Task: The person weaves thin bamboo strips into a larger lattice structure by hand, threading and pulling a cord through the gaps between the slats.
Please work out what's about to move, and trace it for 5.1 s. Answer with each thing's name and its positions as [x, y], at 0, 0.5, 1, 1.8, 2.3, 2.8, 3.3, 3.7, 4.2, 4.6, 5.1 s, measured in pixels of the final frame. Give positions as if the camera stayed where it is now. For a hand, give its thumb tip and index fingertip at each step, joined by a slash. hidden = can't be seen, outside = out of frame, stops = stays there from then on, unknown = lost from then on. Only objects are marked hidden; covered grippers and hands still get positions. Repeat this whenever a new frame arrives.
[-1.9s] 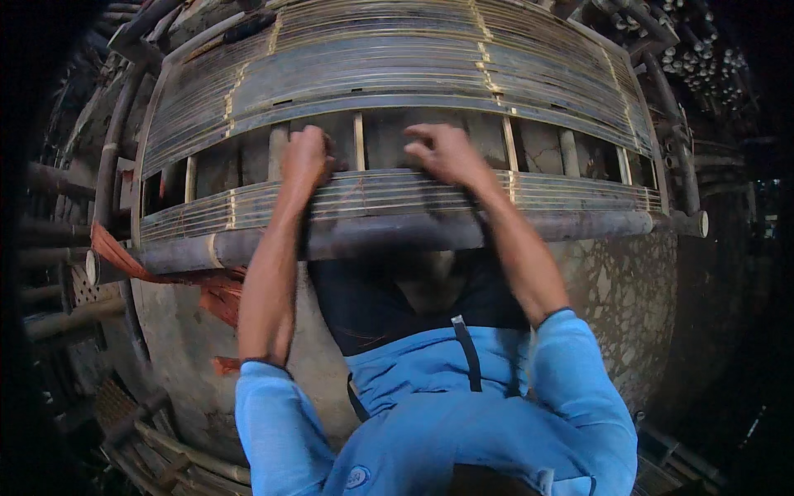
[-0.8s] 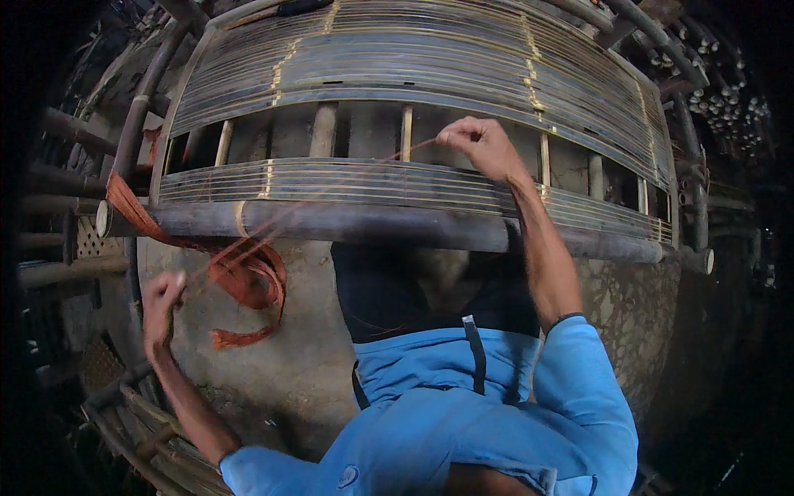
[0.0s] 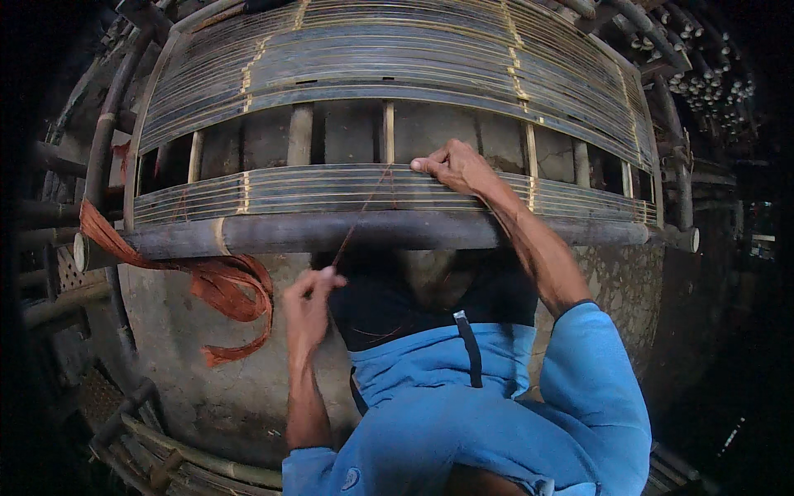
thin orange cord: [360, 217] [336, 270] [316, 287] [360, 200] stops
thin orange cord: [182, 205] [182, 205] [182, 205] [115, 326] [206, 201] [188, 195] [177, 250] [181, 240] [158, 246] [158, 244] [183, 213]
long thin bamboo strip: [403, 95] [403, 95] [403, 95] [403, 95] [403, 95] [403, 95] [403, 95] [403, 95] [403, 95] [403, 95] [359, 122]
left hand: [330, 273]/[329, 275] [320, 371]/[321, 373] [248, 296]/[257, 306] [85, 401]/[80, 389] [191, 177]/[187, 166] [167, 184]/[168, 151] [139, 357]/[143, 372] [157, 356]/[148, 353] [141, 291]/[158, 291] [111, 288]/[125, 300] [161, 230]/[139, 223]
right hand: [413, 163]/[435, 178] [369, 211]/[372, 188] [370, 281]/[395, 262] [250, 172]/[250, 163] [214, 173]/[217, 163] [199, 166]/[200, 173] [215, 162]/[218, 155] [226, 174]/[242, 173] [228, 177]/[246, 177] [258, 165]/[263, 154] [376, 130]/[395, 123]

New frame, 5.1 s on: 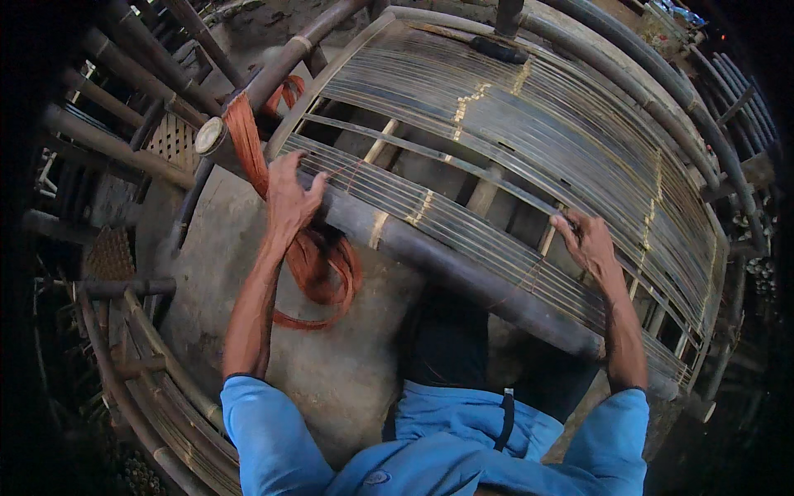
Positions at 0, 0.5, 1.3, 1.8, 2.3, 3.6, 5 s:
thin orange cord: [352, 176] hidden hidden [339, 193] [264, 206] [368, 161] [332, 189]
long thin bamboo strip: [536, 203] [566, 240] [553, 246] stops
left hand: [321, 174]/[303, 153] [483, 214]/[486, 185] [428, 187]/[412, 162] [312, 210]/[283, 200] [182, 255]/[186, 240] [346, 128]/[356, 109] [300, 230]/[284, 218]
right hand: [554, 221]/[565, 222] [629, 275]/[637, 281] [638, 312]/[648, 308] [577, 233]/[586, 226] [483, 190]/[488, 185] [411, 131]/[402, 136] [423, 174]/[433, 187]

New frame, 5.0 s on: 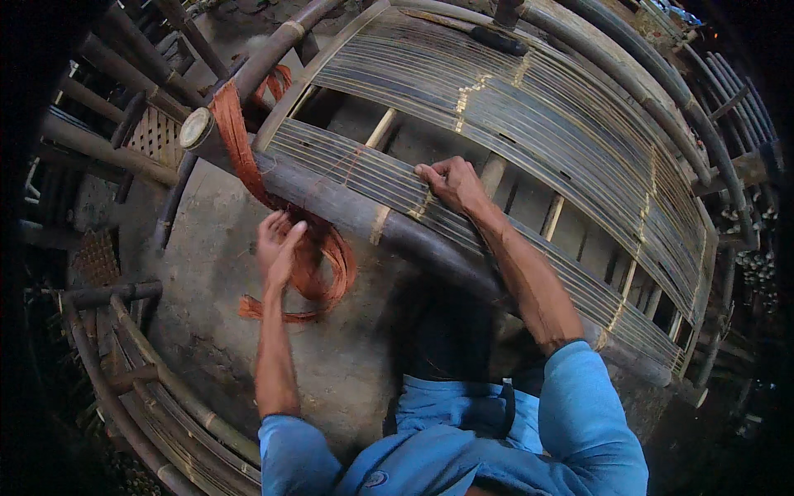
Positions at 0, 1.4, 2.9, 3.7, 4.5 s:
thin orange cord: hidden [517, 279] [542, 221] [478, 237] [566, 286]
thin orange cord: [325, 184] [379, 171] stops
left hand: [293, 227]/[276, 215] [470, 308]/[462, 312] [519, 231]/[521, 207] [377, 249]/[359, 247] [508, 296]/[490, 322]
right hand: [421, 168]/[430, 181] [587, 269]/[586, 269] [581, 231]/[573, 230] [572, 255]/[572, 267] [570, 256]/[569, 265]

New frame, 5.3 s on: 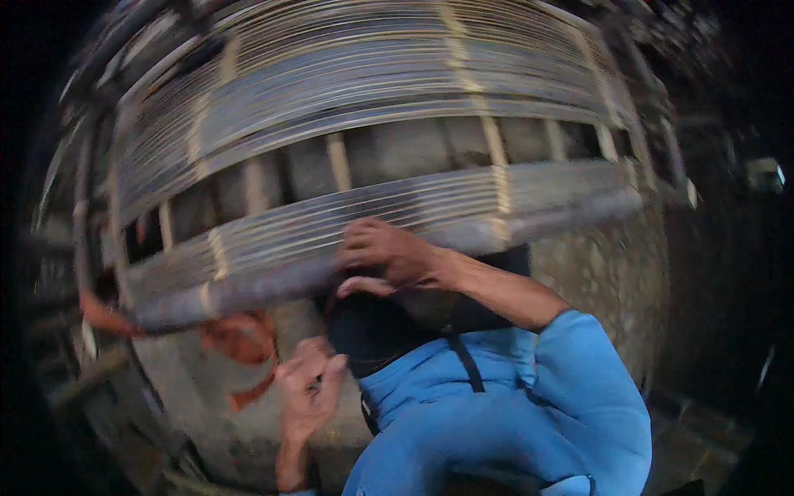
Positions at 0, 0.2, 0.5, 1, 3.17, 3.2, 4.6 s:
thin orange cord: [333, 304] [342, 229] [343, 235] [456, 221] [478, 326] [480, 324] hidden
left hand: [340, 361]/[331, 372] [301, 336]/[291, 341] [427, 269]/[407, 269] [457, 224]/[450, 243] [489, 393]/[474, 418] [489, 396]/[476, 419] [607, 123]/[588, 133]
right hand: [349, 280]/[357, 268] [451, 208]/[464, 204] [476, 211]/[498, 214] [509, 221]/[520, 211] [489, 301]/[519, 293] [489, 303]/[516, 293] [610, 177]/[602, 171]

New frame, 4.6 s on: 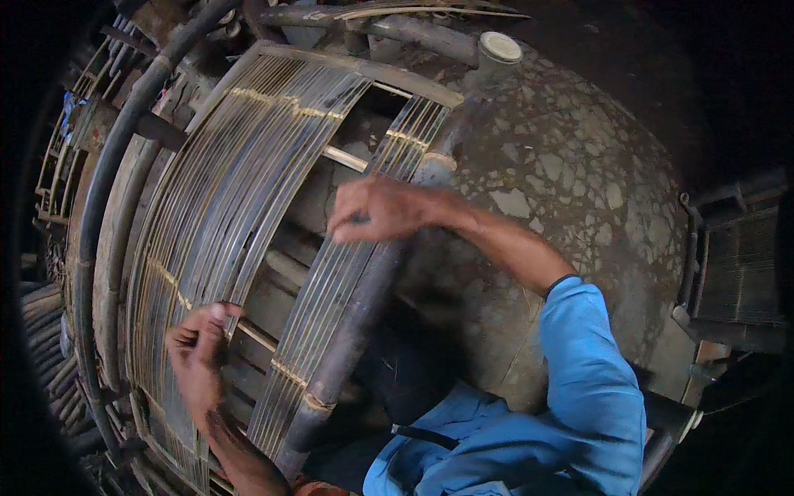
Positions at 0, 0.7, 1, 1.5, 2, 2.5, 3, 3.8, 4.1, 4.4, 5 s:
thin orange cord: [292, 267] [379, 180] [368, 189] [382, 374] [409, 246] [476, 313] [375, 313] [392, 178] [392, 178] [392, 178] [389, 194]
long thin bamboo strip: [243, 288] [243, 288] [243, 288] [243, 288] [243, 288] [243, 288] [243, 288] [231, 323] [245, 313] [265, 344] [268, 346]
left hand: [222, 304]/[238, 316] [362, 162]/[366, 170] [371, 188]/[358, 171] [370, 439]/[360, 435] [431, 366]/[427, 342] [389, 388]/[383, 383] [419, 459]/[415, 450] [241, 362]/[229, 359] [227, 355]/[224, 350] [260, 375]/[254, 368] [268, 369]/[258, 363]
right hand: [346, 238]/[341, 231] [366, 154]/[371, 156] [366, 176]/[369, 170] [410, 337]/[414, 320] [454, 115]/[394, 97] [733, 226]/[710, 234] [509, 259]/[495, 216] [521, 242]/[523, 228] [461, 205]/[460, 184] [398, 162]/[402, 142] [391, 204]/[403, 200]

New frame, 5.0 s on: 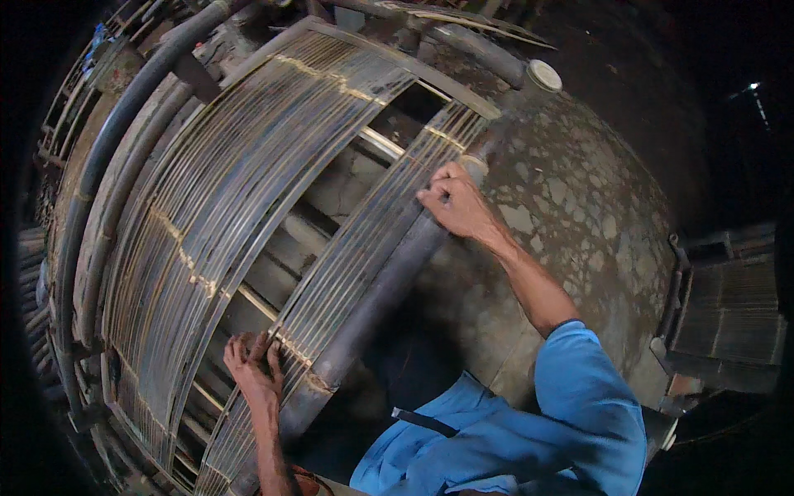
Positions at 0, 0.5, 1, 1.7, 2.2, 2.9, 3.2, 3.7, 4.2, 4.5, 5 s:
thin orange cord: hidden hidden hidden hidden [245, 425] [245, 425] [245, 425] [245, 425] [245, 425] [334, 374] [275, 307]
thin orange cord: [428, 184] [350, 180] [413, 171] [454, 221] [435, 171] [423, 160] [431, 162] [525, 166] [407, 181] hidden hidden
long thin bamboo strip: [282, 314] [290, 300] stops
left hand: [270, 342]/[260, 334] [298, 234]/[303, 237] [384, 162]/[376, 164] [322, 256]/[313, 250] [206, 421]/[186, 376] [366, 196]/[354, 213] [370, 194]/[360, 209] [317, 287]/[303, 305] [317, 355]/[308, 364] [273, 461]/[281, 463] [228, 376]/[225, 380]
right hand: [426, 194]/[438, 193] [418, 141]/[412, 135] [398, 146]/[386, 145] [519, 203]/[518, 213] [485, 197]/[486, 182] [450, 111]/[434, 129] [459, 127]/[444, 143] [563, 169]/[550, 171] [401, 239]/[401, 221] [334, 416]/[309, 400] [285, 280]/[275, 269]

